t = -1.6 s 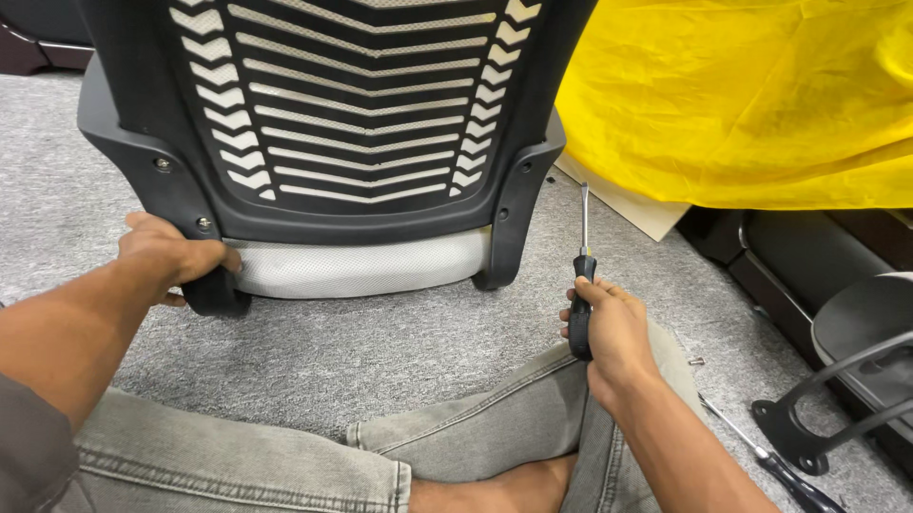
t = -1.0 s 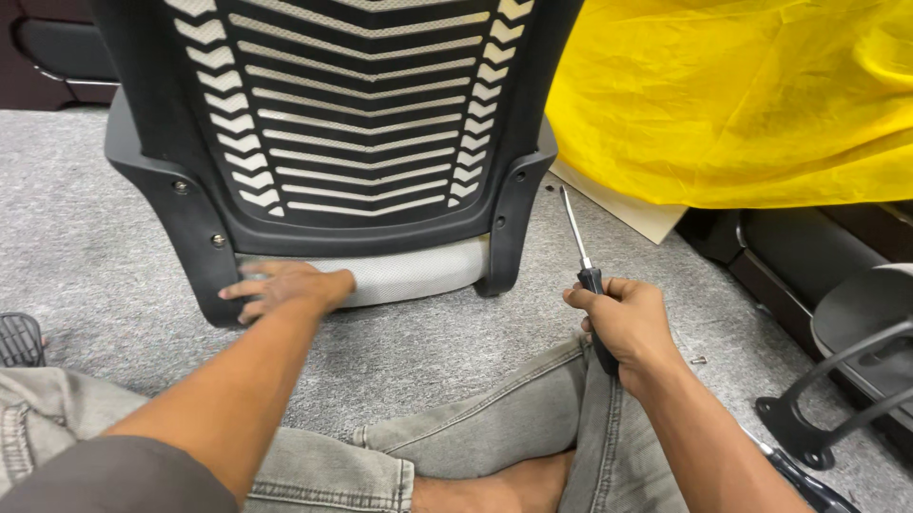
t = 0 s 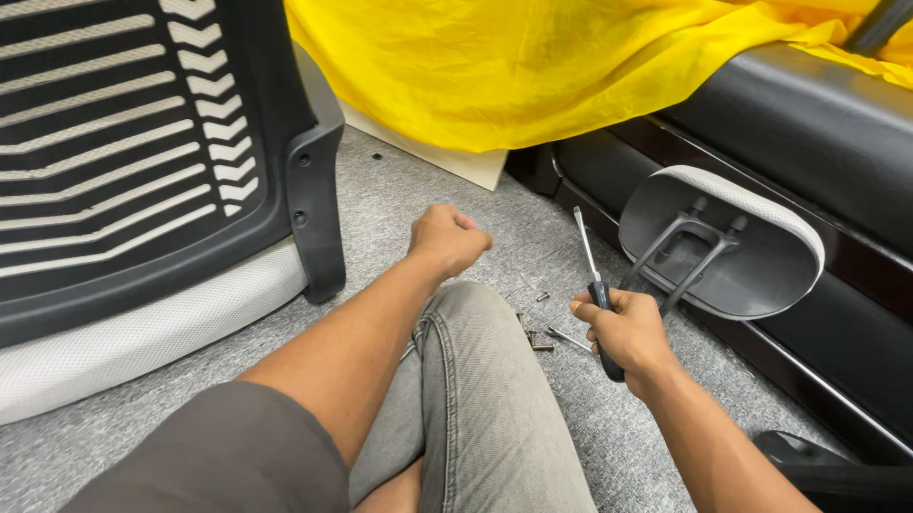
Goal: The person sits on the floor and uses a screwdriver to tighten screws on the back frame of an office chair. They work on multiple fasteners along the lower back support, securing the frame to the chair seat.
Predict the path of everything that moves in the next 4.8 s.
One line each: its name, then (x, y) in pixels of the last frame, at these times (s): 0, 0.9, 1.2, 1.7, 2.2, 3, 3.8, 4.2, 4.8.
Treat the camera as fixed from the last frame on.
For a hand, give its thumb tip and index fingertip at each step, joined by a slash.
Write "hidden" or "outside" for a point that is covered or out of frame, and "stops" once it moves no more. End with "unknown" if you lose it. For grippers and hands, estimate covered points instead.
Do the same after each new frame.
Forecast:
black and grey mesh office chair: (107, 192) (107, 192) (107, 192) (107, 192) (107, 192) (13, 149) (13, 160) (22, 160) (51, 163)
black-handled flathead screwdriver: (599, 292) (553, 288) (546, 293) (545, 289) (473, 235) (400, 211) (369, 220) (375, 207) (371, 219)
small metal screw: hidden hidden hidden hidden hidden (365, 215) (335, 220) (343, 207) (334, 218)
left hand: (488, 243)/(473, 237) (525, 259)/(512, 249) (524, 259)/(513, 250) (475, 241)/(467, 236) (357, 267)/(358, 271) (285, 259)/(267, 265) (241, 210)/(241, 259) (291, 233)/(270, 263) (308, 240)/(291, 264)
right hand: (574, 308)/(574, 307) (544, 303)/(552, 298) (543, 309)/(549, 306) (539, 305)/(544, 303) (451, 254)/(466, 262) (375, 212)/(374, 217) (339, 222)/(341, 225) (342, 215)/(347, 215) (337, 226)/(339, 222)

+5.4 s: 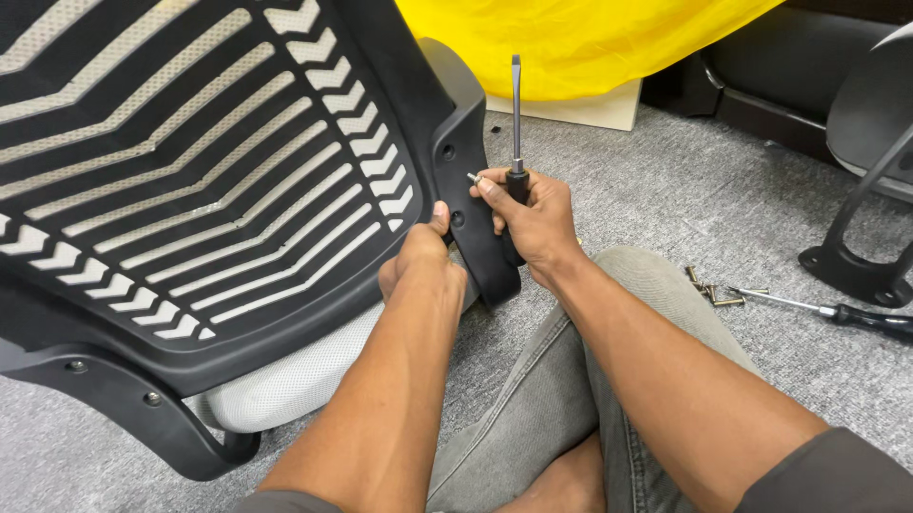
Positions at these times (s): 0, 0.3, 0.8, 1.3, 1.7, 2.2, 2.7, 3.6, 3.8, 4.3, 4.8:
black and grey mesh office chair: (221, 204) (207, 199) (211, 210) (239, 222) (249, 221) (256, 220) (268, 212) (258, 207) stops
black-handled flathead screwdriver: (518, 175) (537, 165) (527, 155) (514, 168) (530, 180) (531, 187) (526, 218) (568, 208) (558, 210) (529, 237) (542, 256)
small metal screw: (474, 178) (487, 168) (480, 158) (469, 180) (477, 184) (470, 186) (463, 189) stops
left hand: (431, 205)/(431, 238) (425, 187)/(427, 220) (436, 198)/(437, 232) (464, 228)/(441, 272) (477, 238)/(432, 294) (472, 243)/(424, 300) (472, 244)/(421, 304) (463, 227)/(402, 278) (473, 173)/(434, 175) (460, 159)/(433, 145) (487, 195)/(464, 181)
right hand: (482, 185)/(478, 180) (498, 172)/(497, 167) (489, 167)/(486, 161) (480, 181)/(481, 181) (492, 186)/(509, 198) (488, 191)/(509, 205) (518, 247)/(509, 225) (557, 255)/(580, 197) (557, 257)/(573, 208) (554, 281)/(554, 240) (561, 299)/(565, 270)

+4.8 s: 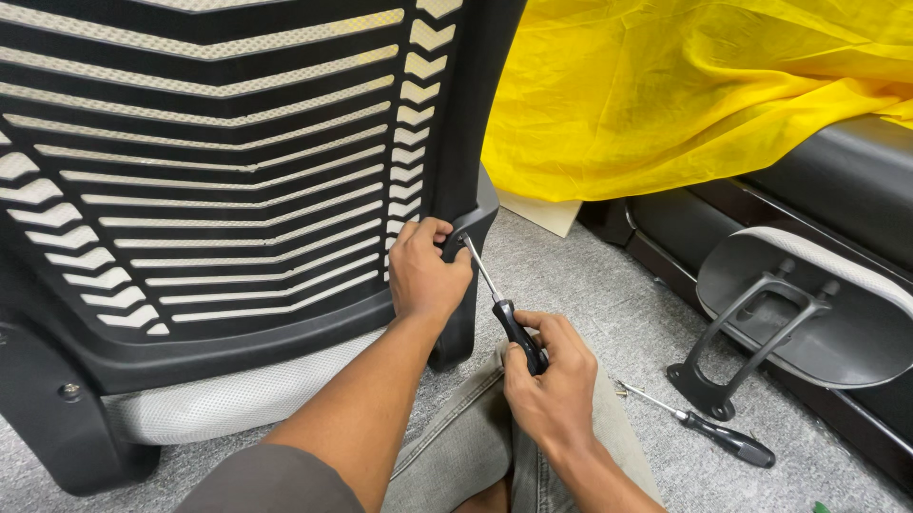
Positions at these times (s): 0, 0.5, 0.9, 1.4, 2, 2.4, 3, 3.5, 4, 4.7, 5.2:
black-handled flathead screwdriver: (502, 306) (499, 306) (502, 296) (492, 288) (505, 289) (504, 286) (504, 293) (496, 297) stops
left hand: (462, 250)/(447, 234) (459, 254)/(448, 236) (460, 250)/(448, 236) (452, 245)/(464, 228) (457, 247)/(468, 233) (452, 243)/(468, 230) (447, 242)/(466, 229) (458, 253)/(465, 232) (453, 248)/(462, 229) (455, 243)/(460, 221) (456, 245)/(459, 220)
right hand: (511, 342)/(517, 321) (512, 339)/(514, 309) (512, 327)/(511, 298) (514, 288)/(497, 300) (539, 295)/(519, 304) (529, 305)/(538, 294) (521, 319)/(527, 310) (525, 304)/(501, 307) (501, 321)/(504, 303) (504, 313)/(507, 301) (502, 313)/(505, 316)

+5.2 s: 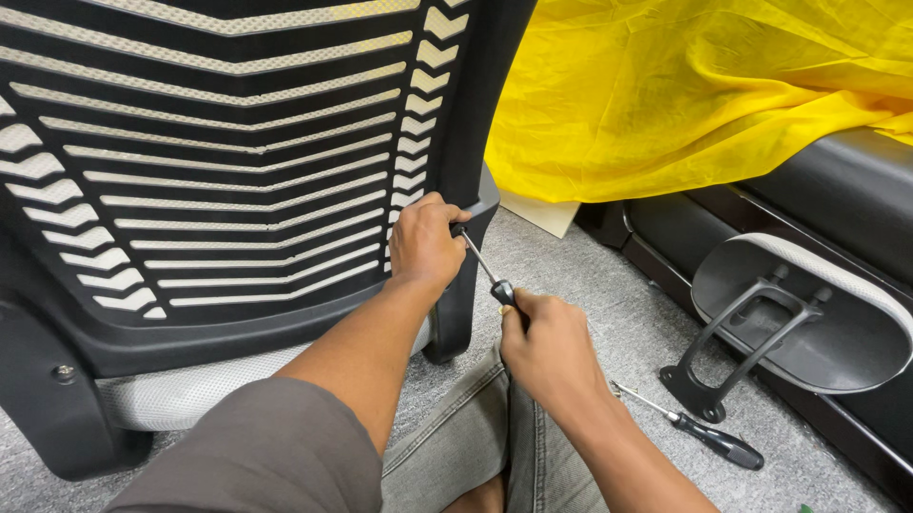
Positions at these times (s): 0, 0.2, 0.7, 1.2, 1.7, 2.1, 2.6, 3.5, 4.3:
right hand: (508, 305)/(510, 310) (514, 306)/(519, 309) (527, 286)/(507, 293) (510, 308)/(505, 322) (513, 307)/(519, 296) (516, 287)/(504, 295) (507, 307)/(510, 302) (503, 300)/(497, 316) (500, 297)/(501, 305)

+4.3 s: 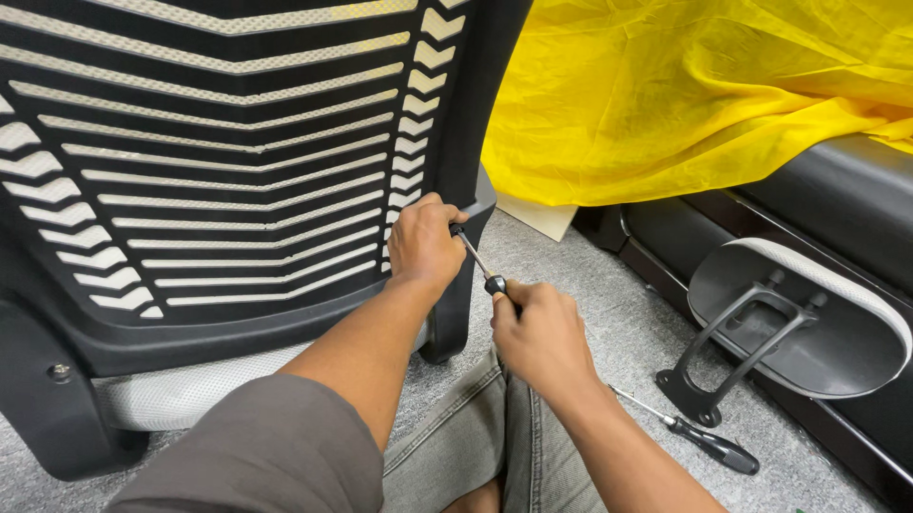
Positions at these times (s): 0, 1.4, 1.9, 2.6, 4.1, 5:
black and grey mesh office chair: (264, 190) (265, 193) (262, 193) (264, 192) (284, 207) (284, 207)
black-handled flathead screwdriver: (495, 285) (500, 283) (495, 287) (510, 294) (640, 358) (614, 347)
left hand: (457, 239)/(463, 218) (457, 238)/(463, 218) (451, 238)/(458, 219) (458, 240)/(460, 217) (576, 319)/(566, 309) (570, 319)/(561, 315)
right hand: (499, 298)/(500, 307) (503, 295)/(515, 294) (506, 295)/(499, 319) (525, 304)/(514, 319) (626, 376)/(625, 371) (604, 367)/(608, 368)

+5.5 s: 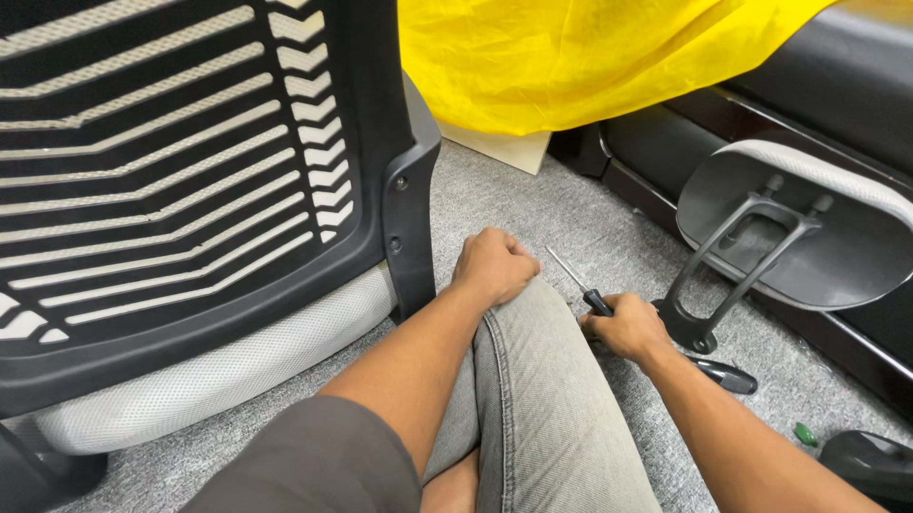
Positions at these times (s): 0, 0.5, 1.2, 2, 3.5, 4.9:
black and grey mesh office chair: (143, 200) (143, 200) (123, 183) (139, 196) (141, 197) (163, 207)
black-handled flathead screwdriver: (593, 299) (562, 236) (408, 230) (408, 223) (403, 233) (463, 278)
small metal screw: hidden hidden (393, 252) (394, 243) (393, 246) (391, 228)
left hand: (537, 268)/(526, 267) (472, 258)/(464, 275) (386, 255)/(373, 270) (393, 248)/(377, 267) (397, 250)/(379, 270) (393, 235)/(382, 255)
right hand: (583, 321)/(593, 326) (545, 261)/(555, 263) (404, 263)/(407, 255) (401, 247)/(409, 240) (406, 248)/(424, 244) (481, 296)/(486, 272)

